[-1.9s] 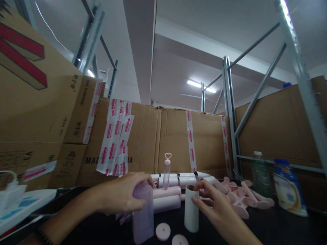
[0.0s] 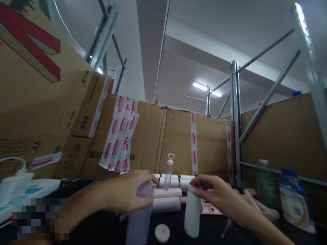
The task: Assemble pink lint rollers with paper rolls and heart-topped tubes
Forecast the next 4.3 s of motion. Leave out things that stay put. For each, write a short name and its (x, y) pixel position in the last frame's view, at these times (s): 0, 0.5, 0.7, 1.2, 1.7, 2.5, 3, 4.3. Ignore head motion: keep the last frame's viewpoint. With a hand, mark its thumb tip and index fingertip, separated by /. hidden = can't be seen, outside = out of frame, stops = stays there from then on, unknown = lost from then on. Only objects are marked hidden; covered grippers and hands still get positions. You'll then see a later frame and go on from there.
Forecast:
white paper roll: (193, 212) (193, 212) (193, 212) (193, 212) (193, 213) (194, 207) (194, 207) (174, 224)
round pink end cap: (194, 189) (195, 190) (195, 189) (194, 188) (195, 187) (195, 191) (195, 191) (177, 194)
round pink end cap: (162, 233) (162, 233) (162, 233) (162, 233) (162, 233) (172, 236) (178, 237) outside
right hand: (195, 190)/(192, 188) (197, 205)/(194, 177) (196, 212)/(189, 184) (195, 210)/(186, 190) (194, 212)/(187, 187) outside/(156, 242) (179, 225)/(171, 230) (173, 217)/(170, 190)

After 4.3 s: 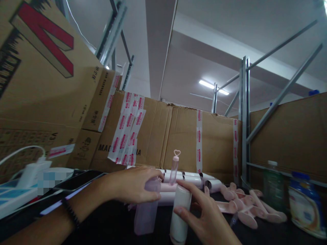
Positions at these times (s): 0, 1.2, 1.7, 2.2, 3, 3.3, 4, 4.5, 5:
translucent purple roller cover: (147, 209) (156, 193) stops
white paper roll: (180, 214) (183, 214) (190, 200) (188, 196) (208, 202) (209, 204) (217, 212) (213, 207) (213, 205)
round pink end cap: (184, 187) (185, 188) (191, 187) (189, 182) (211, 191) (201, 180) (208, 184) (210, 184) (215, 184)
pink roller frame: (225, 207) (225, 207) (217, 202) (215, 182) (239, 200) (231, 212) (230, 216) (227, 210) (230, 214)
left hand: (159, 197)/(165, 181) (171, 174)/(175, 164) (188, 184)/(185, 178) (191, 201)/(191, 180) (205, 210)/(210, 189) (206, 186)/(197, 183) (214, 192)/(203, 190) (218, 202)/(205, 185) (220, 208)/(212, 185)
right hand: (179, 208)/(176, 183) (180, 213)/(179, 180) (223, 201)/(216, 197) (216, 189)/(214, 185) (235, 177)/(217, 182) (227, 182)/(210, 190) (225, 185)/(209, 188) (231, 188)/(215, 189) (230, 185)/(214, 195)

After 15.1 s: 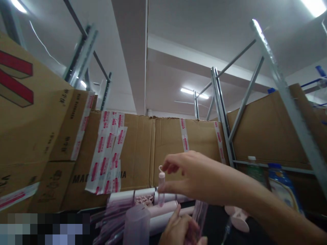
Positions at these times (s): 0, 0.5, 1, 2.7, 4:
translucent purple roller cover: (137, 227) (140, 221) (198, 206) (196, 216) (196, 216)
white paper roll: hidden hidden hidden (124, 201) (103, 201)
clear purple handle tube: hidden hidden (188, 213) (124, 167) (137, 174)
right hand: (158, 187)/(162, 175) (141, 226)/(137, 192) (200, 202)/(196, 187) (170, 179)/(173, 177) (155, 187)/(155, 193)

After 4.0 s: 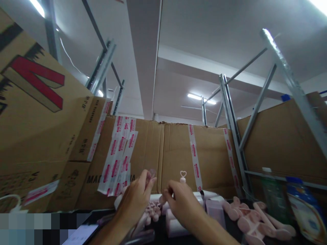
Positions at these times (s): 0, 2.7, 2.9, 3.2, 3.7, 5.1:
translucent purple roller cover: (215, 214) (215, 214) (215, 214) (215, 214) (213, 226) outside
white paper roll: (119, 202) (155, 236) (155, 232) outside (155, 219) (191, 243)
pink roller frame: hidden (166, 224) (166, 220) (163, 214) (158, 203) (190, 225)
clear purple handle tube: (150, 178) hidden hidden (183, 198) (153, 180) (187, 200)
pink heart-topped cap: hidden hidden (219, 238) (185, 178) (151, 154) (185, 172)
left hand: (153, 179)/(152, 185) outside outside (186, 190)/(189, 198) (160, 165)/(155, 167) (199, 186)/(190, 184)

